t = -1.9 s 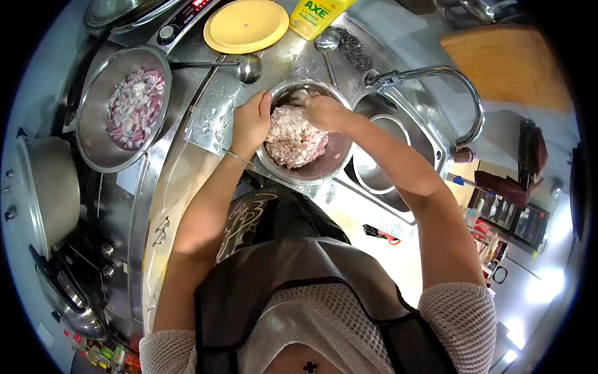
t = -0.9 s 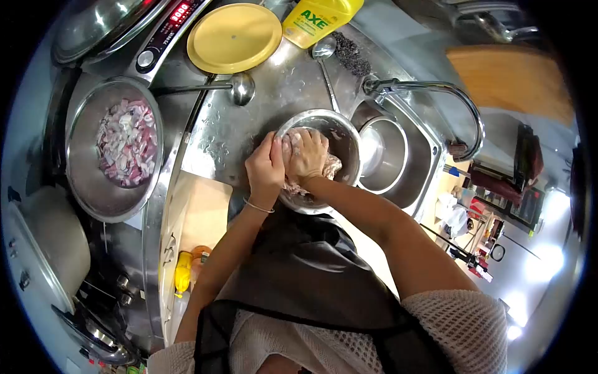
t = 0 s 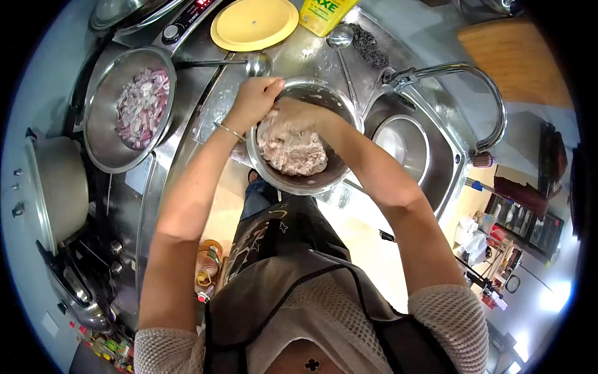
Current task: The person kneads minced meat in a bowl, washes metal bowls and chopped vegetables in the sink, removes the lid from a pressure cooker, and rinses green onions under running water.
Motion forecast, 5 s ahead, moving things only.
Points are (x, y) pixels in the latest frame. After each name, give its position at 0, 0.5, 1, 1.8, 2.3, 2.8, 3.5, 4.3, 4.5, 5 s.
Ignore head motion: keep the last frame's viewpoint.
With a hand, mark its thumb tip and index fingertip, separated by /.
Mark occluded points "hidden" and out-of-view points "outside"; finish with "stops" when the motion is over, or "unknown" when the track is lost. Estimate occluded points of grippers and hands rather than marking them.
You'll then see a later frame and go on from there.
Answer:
steel mixing bowl: (304, 137) (303, 140) (303, 136) (318, 133) (318, 134) (310, 138) (319, 127) (322, 141) (311, 145) (313, 136)
minced meat: (292, 146) (292, 161) (300, 146) (310, 130) (315, 158) (306, 153) (309, 130) (311, 149) (309, 161) (308, 141)
left hand: (280, 79)/(281, 81) (280, 88)/(280, 85) (290, 89)/(291, 86) (281, 95)/(280, 95) (284, 91)/(284, 93) (279, 103)/(281, 103) (273, 96)/(276, 99) (289, 96)/(289, 98) (279, 103)/(279, 107) (280, 101)/(282, 103)
right hand: (269, 136)/(266, 125) (280, 179)/(287, 156) (278, 161)/(276, 149) (299, 103)/(300, 100) (306, 162)/(305, 148) (300, 173)/(292, 161) (305, 99)/(307, 103) (287, 153)/(293, 148) (312, 183)/(307, 171) (280, 151)/(274, 130)

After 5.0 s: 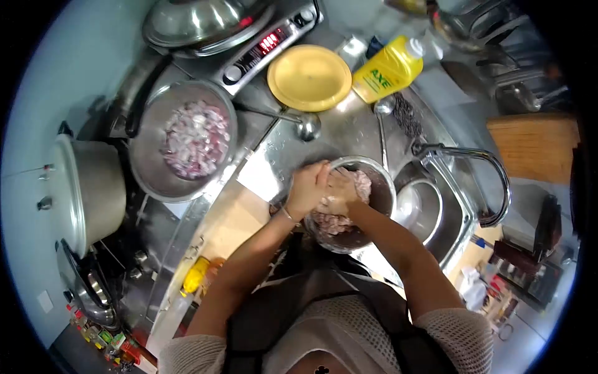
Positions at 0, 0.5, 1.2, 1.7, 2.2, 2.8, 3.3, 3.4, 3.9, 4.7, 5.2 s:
steel mixing bowl: (349, 204) (350, 201) (363, 206) (364, 194) (360, 198) (364, 202) (362, 192) stops
minced meat: (342, 201) (338, 202) (353, 214) (359, 202) (349, 198) (357, 201) (357, 193) (347, 199) (354, 206) (346, 196) (353, 188)
left hand: (328, 169)/(327, 169) (332, 167)/(328, 160) (329, 186)/(328, 181) (331, 186)/(326, 181) (335, 170)/(331, 166) (330, 188)/(325, 185) (326, 184)/(319, 179) (336, 162)/(330, 156) (331, 177)/(327, 171) (325, 197)/(321, 191) (340, 170)/(337, 164)
right hand: (317, 206)/(313, 186) (341, 183)/(342, 175) (334, 194)/(340, 183) (335, 179)/(337, 170) (355, 196)/(368, 192) (341, 184)/(353, 174) (337, 178)/(341, 168) (338, 177)/(338, 171) (373, 184)/(362, 187) (351, 168)/(353, 168) (369, 175)/(366, 170)

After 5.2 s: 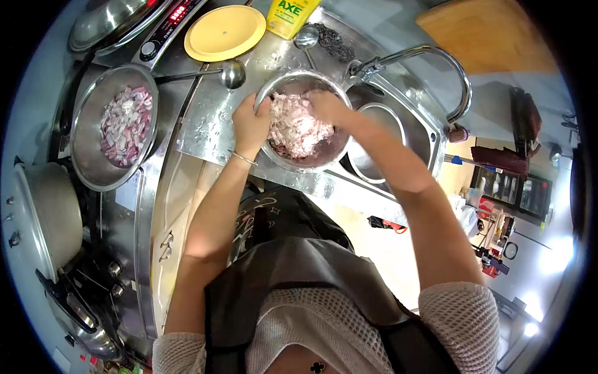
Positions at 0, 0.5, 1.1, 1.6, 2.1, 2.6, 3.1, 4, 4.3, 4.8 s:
steel mixing bowl: (303, 121) (305, 129) (301, 132) (307, 131) (308, 143) (311, 142) (306, 135) (289, 126) stops
minced meat: (297, 124) (293, 136) (290, 140) (298, 134) (298, 146) (299, 146) (299, 143) (278, 136) (284, 145) (287, 139)
left hand: (269, 99)/(266, 97) (258, 117)/(259, 119) (258, 134)/(257, 129) (279, 91)/(270, 88) (279, 113)/(270, 105) (271, 124)/(264, 119) (268, 131)/(264, 126) (261, 80)/(260, 80) (263, 88)/(262, 85) (266, 94)/(263, 91)
right hand: (309, 106)/(306, 103) (319, 118)/(320, 109) (277, 114)/(278, 110) (298, 161)/(275, 140) (319, 140)/(319, 135) (317, 122)/(321, 128) (285, 116)/(289, 112) (259, 141)/(253, 125) (274, 120)/(277, 124) (279, 162)/(272, 148)

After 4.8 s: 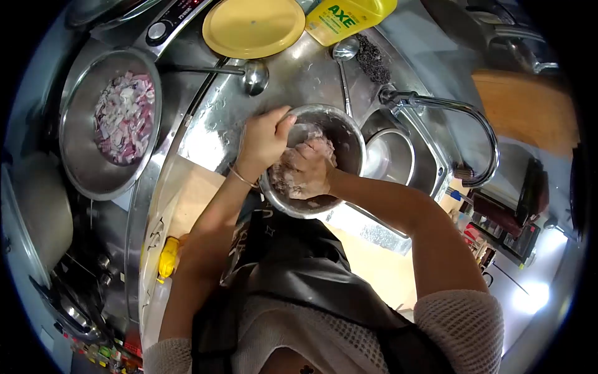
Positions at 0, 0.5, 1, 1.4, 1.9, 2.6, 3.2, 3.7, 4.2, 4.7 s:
steel mixing bowl: (312, 161) (313, 161) (308, 149) (301, 147) (306, 148) (303, 137) (319, 179) (322, 115) stops
minced meat: (303, 165) (293, 151) (296, 142) (292, 166) (304, 166) (304, 136) (306, 176) (318, 115) stops
chrome faucet lever: (380, 104) (380, 104) (380, 104) (380, 104) (380, 104) (380, 104) (393, 121) stops
left hand: (292, 116)/(288, 109) (266, 154)/(261, 139) (283, 105)/(283, 97) (292, 94)/(287, 95) (294, 101)/(292, 94) (279, 82)/(277, 78) (264, 169)/(263, 162) (280, 122)/(277, 122) (116, 179)/(128, 167) (193, 178)/(195, 173)
right hand: (290, 187)/(286, 172) (296, 126)/(312, 118) (296, 117)/(294, 115) (303, 184)/(290, 168) (298, 190)/(291, 178) (302, 163)/(299, 133) (420, 141)/(407, 137) (399, 146)/(396, 149) (399, 161)/(399, 162) (403, 188)/(410, 196)

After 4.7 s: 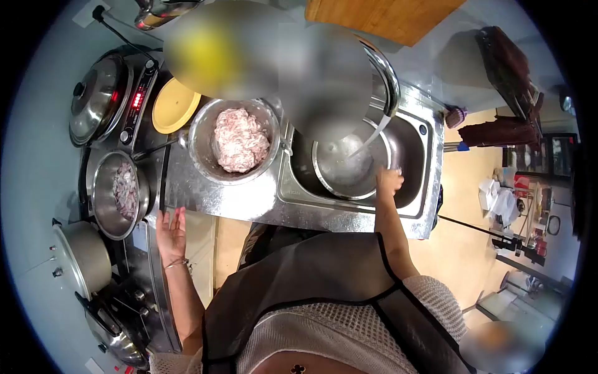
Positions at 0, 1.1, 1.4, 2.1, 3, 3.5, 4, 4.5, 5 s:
wide steel basin: (120, 195) (121, 205) (148, 249) (392, 185) (380, 164) (360, 156) (415, 165) (422, 157) (372, 150)
chopped red onions: (125, 191) (128, 202) (160, 244) (400, 183) hidden hidden (404, 155) (404, 155) hidden
small steel bowl: (351, 159) (380, 172) (399, 161) (341, 140) stops
left hand: (159, 211)/(171, 212) (128, 242)/(131, 239) (160, 299)/(160, 297) (353, 209)/(354, 209) (349, 174)/(349, 167) (376, 154)/(367, 133) (352, 175)/(361, 158) (392, 169)/(398, 133) (349, 167)/(341, 146)
right hand: (382, 167)/(397, 173) (396, 185)/(399, 182) (406, 176)/(411, 174) (449, 161)/(432, 145) (413, 177)/(404, 180) (381, 191)/(381, 182) (428, 184)/(440, 159) (439, 172)/(435, 156) (514, 145)/(519, 145)

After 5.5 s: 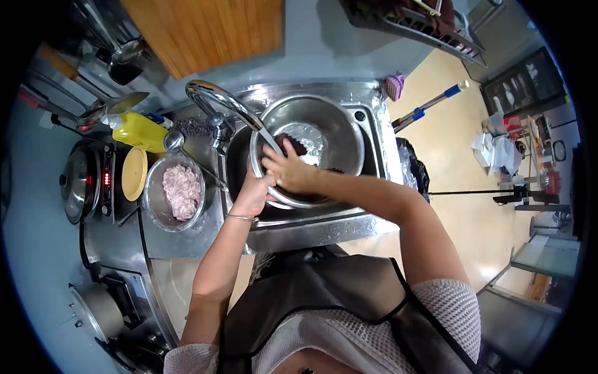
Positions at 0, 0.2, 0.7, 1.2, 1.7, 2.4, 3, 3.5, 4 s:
wide steel basin: (307, 150) (297, 147) (297, 133) (305, 135) (313, 159) (306, 150) (310, 155) (297, 119) (316, 134)
dark maroon dishcloth: (293, 147) (309, 154) (267, 156) (274, 152) (298, 120) (290, 185) (325, 124) (257, 162) (305, 165)
left hand: (274, 180)/(268, 155) (267, 180)/(258, 156) (258, 145)/(261, 143) (278, 149)/(266, 134) (277, 157)/(278, 137) (278, 174)/(270, 153) (291, 185)/(278, 161) (253, 150)/(266, 146) (284, 149)/(279, 129)
right hand: (276, 179)/(276, 172) (301, 132)/(292, 122) (269, 157)/(268, 149) (275, 151)/(277, 144) (312, 131)/(299, 132) (287, 176)/(278, 168) (329, 112)/(338, 116) (265, 169)/(266, 170) (311, 170)/(305, 166)

